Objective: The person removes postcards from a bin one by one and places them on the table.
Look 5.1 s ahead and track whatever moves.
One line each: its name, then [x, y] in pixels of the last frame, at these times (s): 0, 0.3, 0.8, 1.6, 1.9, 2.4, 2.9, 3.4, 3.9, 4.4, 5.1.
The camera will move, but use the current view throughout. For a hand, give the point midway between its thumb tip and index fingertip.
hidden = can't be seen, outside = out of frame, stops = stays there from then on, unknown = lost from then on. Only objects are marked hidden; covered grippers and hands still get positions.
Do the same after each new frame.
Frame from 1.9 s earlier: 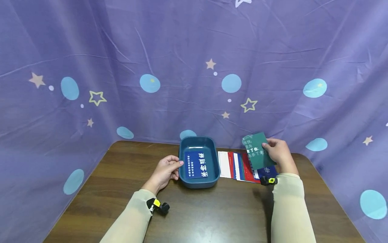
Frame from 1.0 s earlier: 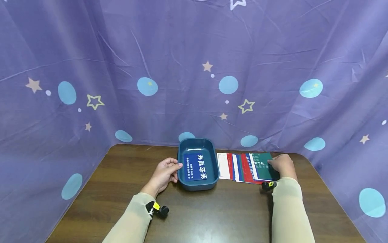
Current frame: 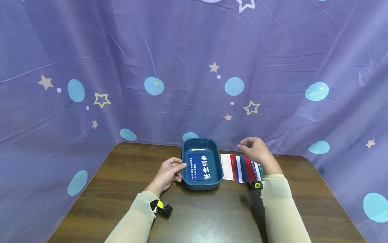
blue postcard with large title and two small text lines: [199, 167] [199, 167] [199, 167] [200, 164] [204, 157] [231, 150] [265, 155] [269, 168] stops
right hand: [234, 146] [212, 146] [191, 155] [197, 157] [203, 151] [231, 144] [266, 152] [271, 166] [272, 166] [269, 159] [221, 147]

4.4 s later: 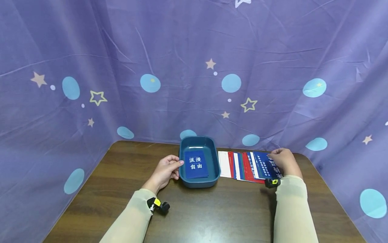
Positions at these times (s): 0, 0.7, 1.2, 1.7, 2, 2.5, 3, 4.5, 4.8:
blue postcard with four large characters: [196, 164] [196, 164] [196, 164] [195, 166] [195, 164] [199, 153] [228, 148] [268, 166] [269, 167]
right hand: [266, 156] [218, 145] [189, 150] [187, 157] [191, 155] [198, 142] [228, 137] [271, 161] [261, 148]

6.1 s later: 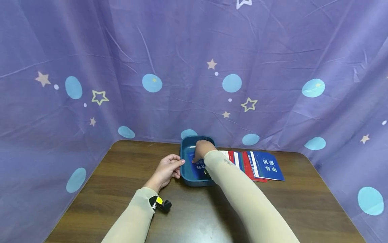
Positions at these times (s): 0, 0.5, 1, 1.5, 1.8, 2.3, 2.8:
blue postcard with several lines of white text: [201, 165] [200, 159] [216, 150] [245, 146] [266, 152] [272, 161] hidden
right hand: [190, 157] [196, 150] [213, 140] [244, 137] [266, 142] [275, 155] unknown

